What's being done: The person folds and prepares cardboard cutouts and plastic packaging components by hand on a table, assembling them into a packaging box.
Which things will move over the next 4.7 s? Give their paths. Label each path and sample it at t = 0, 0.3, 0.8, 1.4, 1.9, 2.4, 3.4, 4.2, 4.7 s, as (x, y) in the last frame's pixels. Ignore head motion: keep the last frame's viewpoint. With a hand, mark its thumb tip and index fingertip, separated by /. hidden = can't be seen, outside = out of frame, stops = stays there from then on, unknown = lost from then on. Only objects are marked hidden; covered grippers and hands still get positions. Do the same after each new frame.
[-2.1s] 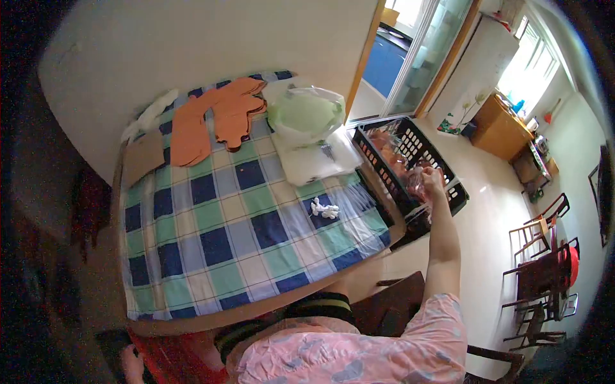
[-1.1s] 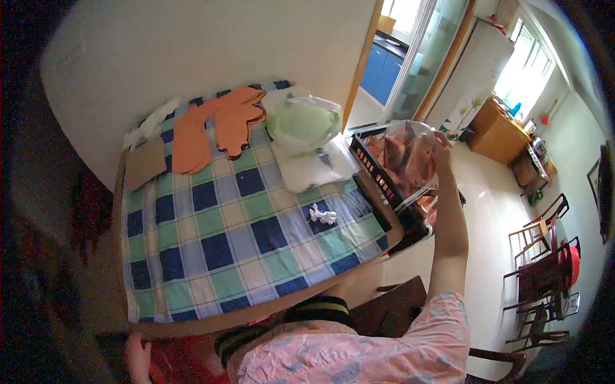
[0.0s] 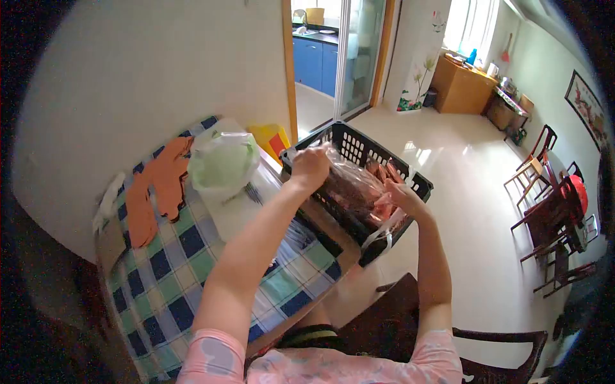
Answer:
folded bunch of copper foil cutouts: (356, 192) (351, 137) (212, 132) (189, 342) (188, 342) (196, 331) (170, 319) stops
clear plastic bag: (354, 185) (347, 130) (204, 148) (179, 343) (180, 341) (189, 329) (171, 323) stops
left hand: (325, 158)/(324, 154) (312, 123)/(306, 113) (140, 155)/(151, 151) (133, 343)/(137, 343) (155, 347)/(144, 343) (146, 334)/(149, 335) (160, 342)/(158, 338) (151, 338)/(151, 340) (148, 338)/(148, 341)
right hand: (387, 182)/(377, 191) (401, 176)/(386, 177) (320, 222)/(277, 207) (225, 328)/(215, 318) (205, 334)/(190, 327) (211, 293)/(212, 280) (210, 319)/(198, 305) (194, 314)/(184, 305) (198, 312)/(188, 304)

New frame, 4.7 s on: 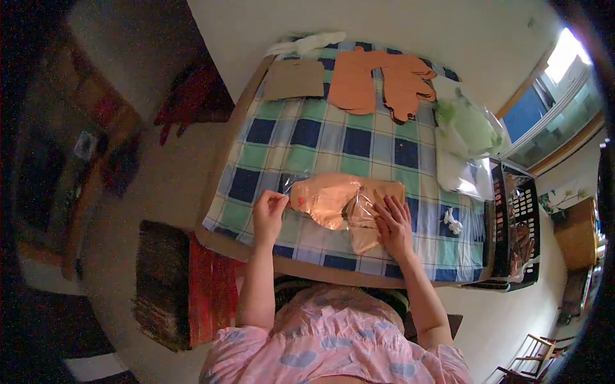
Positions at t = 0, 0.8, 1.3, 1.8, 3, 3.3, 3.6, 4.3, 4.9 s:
folded bunch of copper foil cutouts: (348, 204) (349, 206) (349, 203) (352, 204) (354, 208) (363, 211) (358, 210) (351, 213) (356, 228)
clear plastic bag: (343, 207) (343, 210) (344, 208) (350, 212) (345, 224) (356, 221) (352, 225) (348, 228) (349, 237)
left hand: (285, 197)/(281, 198) (284, 196)/(281, 198) (284, 197)/(277, 192) (349, 213)/(358, 198) (346, 201)/(355, 187) (349, 205)/(358, 190) (359, 265)/(368, 248) (324, 272)/(324, 266) (337, 257)/(337, 252)
right hand: (381, 219)/(379, 205) (382, 217)/(381, 208) (349, 228)/(347, 221) (349, 232)/(349, 225) (350, 283)/(346, 273) (376, 280)/(372, 258) (391, 281)/(385, 267) (384, 281)/(385, 273) (358, 292)/(357, 278)

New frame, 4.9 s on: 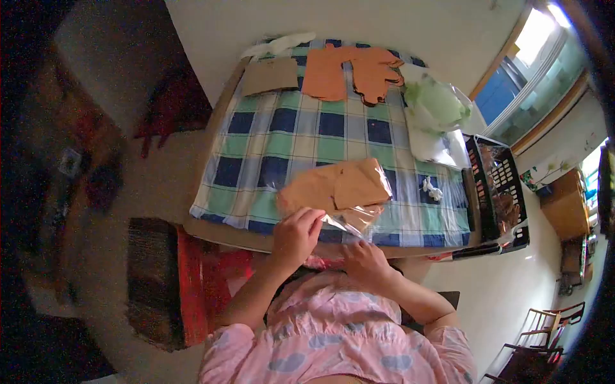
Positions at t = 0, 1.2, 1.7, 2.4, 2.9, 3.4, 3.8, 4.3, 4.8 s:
folded bunch of copper foil cutouts: (336, 192) (315, 199) (349, 195) (347, 188) stops
clear plastic bag: (332, 204) (301, 203) (270, 196) (212, 123) (265, 155) (264, 161) (300, 167) (284, 162) (290, 174)
left hand: (322, 218)/(321, 213) (271, 160)/(270, 166) (230, 158)/(230, 160) (189, 162)/(190, 164) (232, 174)/(232, 169) (234, 173)/(236, 167) (295, 204)/(299, 194) (277, 167)/(268, 153) (298, 167)/(297, 154)
right hand: (348, 263)/(345, 249) (352, 186)/(358, 170) (380, 190)/(386, 177) (384, 135)/(387, 129) (375, 127)/(377, 125) (298, 175)/(294, 165) (298, 167)/(293, 155) (289, 157)/(285, 155) (282, 192)/(295, 157)

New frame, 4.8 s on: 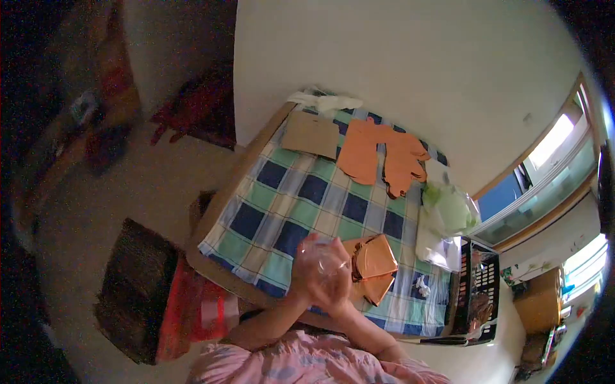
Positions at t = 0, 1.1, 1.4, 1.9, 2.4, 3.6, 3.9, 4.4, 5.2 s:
folded bunch of copper foil cutouts: (360, 269) (360, 269) (360, 269) (360, 269) (360, 269) (348, 270) (347, 272) (344, 260) (344, 260)
clear plastic bag: (323, 261) (344, 296) (291, 264) (216, 207) (171, 166) hidden hidden hidden hidden
left hand: (331, 257)/(330, 242) (364, 295)/(367, 276) (341, 257)/(340, 243) (306, 230)/(302, 219) (177, 184)/(156, 166) (330, 262)/(320, 249) (334, 262)/(324, 256) (307, 259)/(297, 253) (327, 233)/(325, 228)
right hand: (312, 275)/(336, 253) (333, 294)/(325, 297) (312, 225)/(297, 219) (313, 191)/(310, 181) (329, 239)/(332, 220) (365, 279)/(373, 260) (381, 263)/(386, 252) (392, 229)/(388, 231) (401, 228)/(391, 222)

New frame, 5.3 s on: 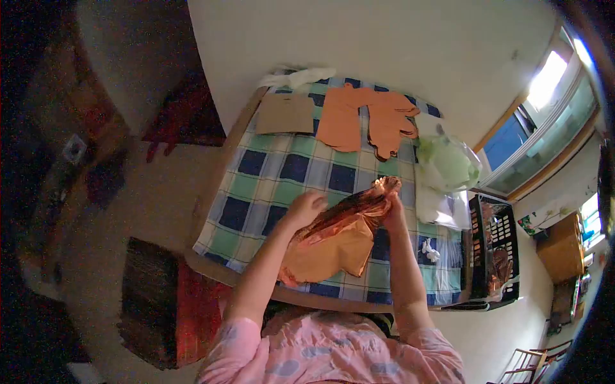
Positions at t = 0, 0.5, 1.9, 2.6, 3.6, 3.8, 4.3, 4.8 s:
folded bunch of copper foil cutouts: (338, 233) (339, 233) (314, 250) (313, 248) (329, 235) (327, 234) (317, 233) (333, 267)
left hand: (327, 203)/(325, 197) (350, 198)/(352, 192) (288, 232)/(283, 229) (294, 231)/(287, 232) (301, 226)/(294, 228) (297, 225)/(291, 230) (298, 219)/(295, 219) (314, 279)/(310, 267)
right hand: (391, 191)/(379, 184) (383, 189)/(374, 182) (303, 272)/(309, 244) (309, 262)/(311, 229) (350, 196)/(344, 167) (365, 186)/(359, 168) (352, 198)/(343, 180) (310, 246)/(286, 240)

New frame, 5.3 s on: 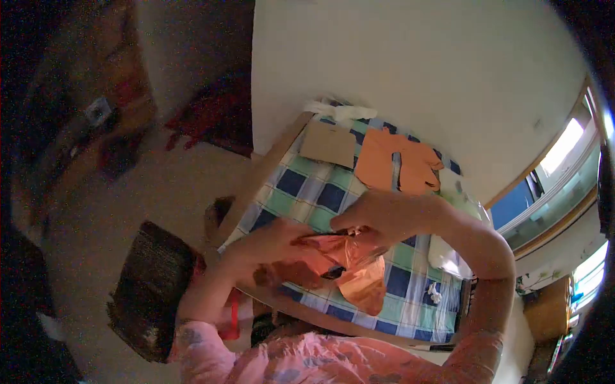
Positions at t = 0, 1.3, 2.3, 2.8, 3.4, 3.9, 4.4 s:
folded bunch of copper foil cutouts: (336, 263) (280, 203) (289, 204) (285, 200) (275, 187) (290, 201) (292, 200)
left hand: (315, 256)/(314, 242) (311, 251)/(308, 229) (316, 247)/(313, 229) (312, 248)/(310, 232) (306, 234)/(301, 214) (313, 238)/(309, 224) (313, 238)/(309, 226)
right hand: (358, 238)/(340, 231) (325, 198)/(326, 189) (332, 172)/(328, 153) (318, 154)/(317, 139) (307, 187)/(305, 168) (341, 202)/(339, 195) (353, 202)/(360, 198)

